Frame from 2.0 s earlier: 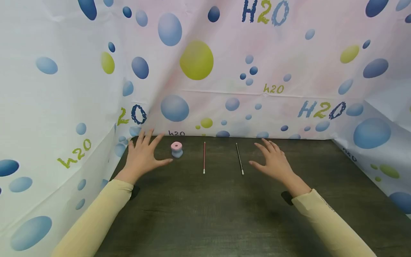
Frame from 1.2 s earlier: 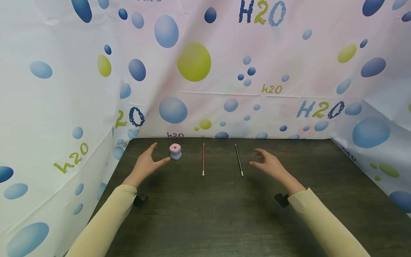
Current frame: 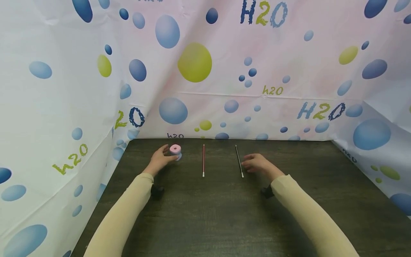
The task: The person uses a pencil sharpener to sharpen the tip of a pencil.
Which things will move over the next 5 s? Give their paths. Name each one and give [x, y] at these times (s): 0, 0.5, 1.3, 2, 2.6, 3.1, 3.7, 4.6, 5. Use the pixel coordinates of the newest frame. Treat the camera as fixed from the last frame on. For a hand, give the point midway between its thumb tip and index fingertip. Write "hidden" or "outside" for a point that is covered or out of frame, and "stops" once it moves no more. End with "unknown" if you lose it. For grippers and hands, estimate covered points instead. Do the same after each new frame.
black striped pencil: [240, 161] [240, 161] [239, 161] [241, 160] [240, 159] [241, 157] [243, 155] [246, 152] [247, 153]
right hand: [243, 162] [241, 162] [239, 163] [239, 164] [240, 160] [242, 159] [244, 157] [247, 153] [248, 155]

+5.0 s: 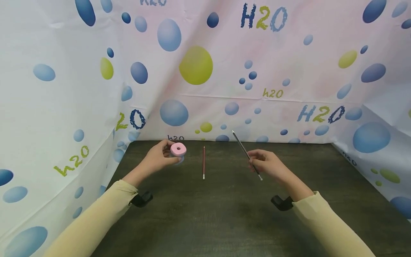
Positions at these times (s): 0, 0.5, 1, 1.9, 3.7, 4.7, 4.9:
blue pencil sharpener with pink lid: [178, 152] [183, 154] [186, 156] [194, 162] [200, 177] [200, 174] [197, 169]
black striped pencil: [247, 155] [246, 157] [244, 157] [230, 166] [227, 178] [228, 177] [226, 170]
left hand: [177, 153] [183, 154] [185, 156] [195, 163] [202, 178] [202, 175] [200, 170]
right hand: [248, 157] [247, 160] [248, 162] [236, 167] [225, 179] [228, 180] [225, 173]

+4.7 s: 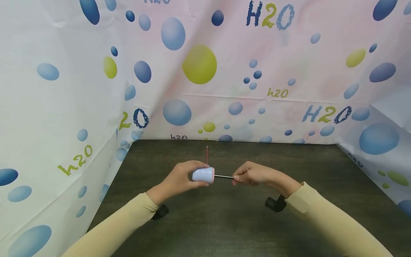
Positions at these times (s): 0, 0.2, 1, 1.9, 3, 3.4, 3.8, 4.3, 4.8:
blue pencil sharpener with pink lid: [204, 175] [201, 169] [203, 175] [202, 174] [203, 175] [198, 169] [202, 171] [201, 167] [206, 171]
black striped pencil: [232, 178] [230, 170] [231, 177] [230, 175] [231, 177] [227, 168] [231, 173] [230, 165] [235, 172]
left hand: [206, 175] [204, 170] [205, 176] [205, 176] [206, 177] [202, 167] [207, 174] [204, 166] [211, 175]
right hand: [232, 181] [229, 174] [229, 180] [231, 179] [231, 183] [230, 169] [230, 178] [230, 167] [236, 177]

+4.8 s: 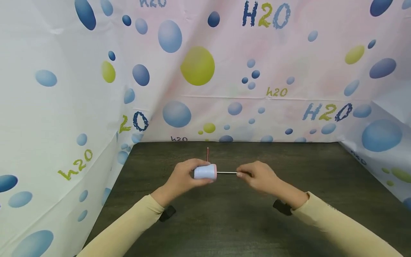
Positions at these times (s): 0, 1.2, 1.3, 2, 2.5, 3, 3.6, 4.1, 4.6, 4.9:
black striped pencil: [234, 173] [234, 179] [233, 175] [232, 171] [231, 171] [231, 173] [231, 171] [230, 172] [228, 175] [226, 168]
left hand: [211, 176] [209, 179] [209, 175] [208, 172] [207, 172] [207, 173] [206, 171] [205, 172] [204, 173] [201, 167]
right hand: [235, 178] [236, 183] [233, 178] [233, 170] [229, 169] [232, 172] [230, 171] [233, 170] [229, 177] [230, 171]

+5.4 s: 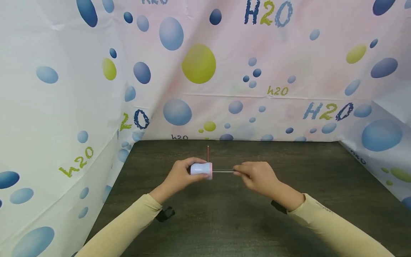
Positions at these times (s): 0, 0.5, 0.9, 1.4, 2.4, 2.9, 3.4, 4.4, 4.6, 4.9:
blue pencil sharpener with pink lid: [202, 170] [203, 172] [204, 173] [206, 175] [204, 174] [204, 176] [202, 172] [202, 171] [202, 170] [206, 181]
black striped pencil: [230, 171] [231, 174] [233, 173] [234, 176] [233, 173] [232, 179] [231, 171] [230, 170] [231, 171] [234, 183]
left hand: [206, 171] [207, 172] [208, 170] [210, 178] [208, 173] [207, 178] [206, 171] [205, 170] [207, 172] [208, 183]
right hand: [231, 170] [232, 175] [236, 173] [237, 180] [237, 173] [235, 183] [235, 172] [235, 168] [233, 169] [236, 188]

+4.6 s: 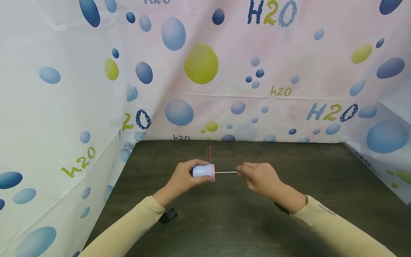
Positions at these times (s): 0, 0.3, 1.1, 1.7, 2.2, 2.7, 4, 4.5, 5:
blue pencil sharpener with pink lid: [204, 171] [208, 182] [205, 171] [206, 171] [205, 174] [204, 174] [204, 176] [208, 183] [205, 177]
black striped pencil: [233, 172] [236, 184] [234, 170] [235, 171] [234, 174] [233, 173] [232, 175] [236, 184] [234, 175]
left hand: [209, 173] [210, 184] [210, 171] [211, 172] [211, 177] [209, 173] [209, 174] [211, 184] [210, 174]
right hand: [235, 171] [238, 189] [238, 170] [235, 173] [234, 178] [233, 173] [237, 173] [236, 189] [240, 173]

